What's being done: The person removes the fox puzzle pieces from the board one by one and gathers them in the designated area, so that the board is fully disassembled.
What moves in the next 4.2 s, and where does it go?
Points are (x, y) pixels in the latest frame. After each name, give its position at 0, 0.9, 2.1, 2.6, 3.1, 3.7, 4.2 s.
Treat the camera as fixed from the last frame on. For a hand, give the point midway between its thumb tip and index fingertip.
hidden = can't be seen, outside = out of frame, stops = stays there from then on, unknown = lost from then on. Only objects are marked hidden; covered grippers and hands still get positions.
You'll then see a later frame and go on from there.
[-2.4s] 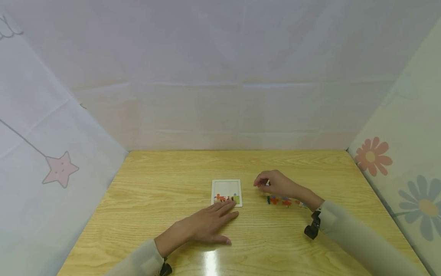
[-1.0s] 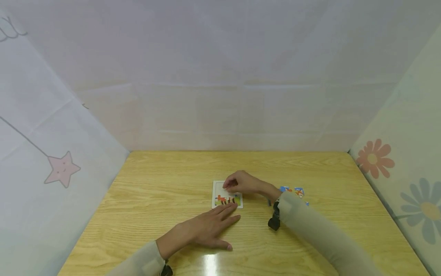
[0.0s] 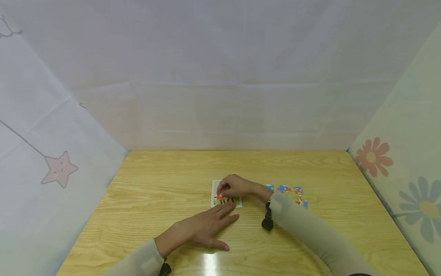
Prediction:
orange and green corner puzzle piece: (218, 200) (218, 199) (229, 193) (239, 195) (250, 199) (264, 207) (272, 212)
right hand: (214, 195) (213, 196) (224, 189) (234, 190) (245, 194) (259, 203) (267, 208)

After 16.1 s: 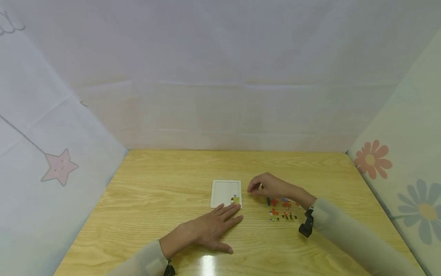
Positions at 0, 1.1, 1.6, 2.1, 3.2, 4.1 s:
mostly green corner puzzle piece: (236, 200) (236, 200) (236, 200) (236, 200) (236, 200) (246, 199)
right hand: (244, 193) (231, 194) (229, 195) (228, 195) (230, 196) (240, 194)

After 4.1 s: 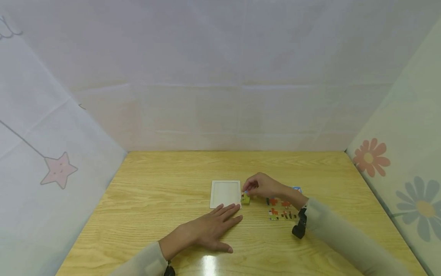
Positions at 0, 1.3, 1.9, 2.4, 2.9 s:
mostly green corner puzzle piece: (245, 199) (278, 208) (293, 211) (300, 214) hidden
right hand: (239, 194) (271, 203) (285, 205) (294, 209) unknown

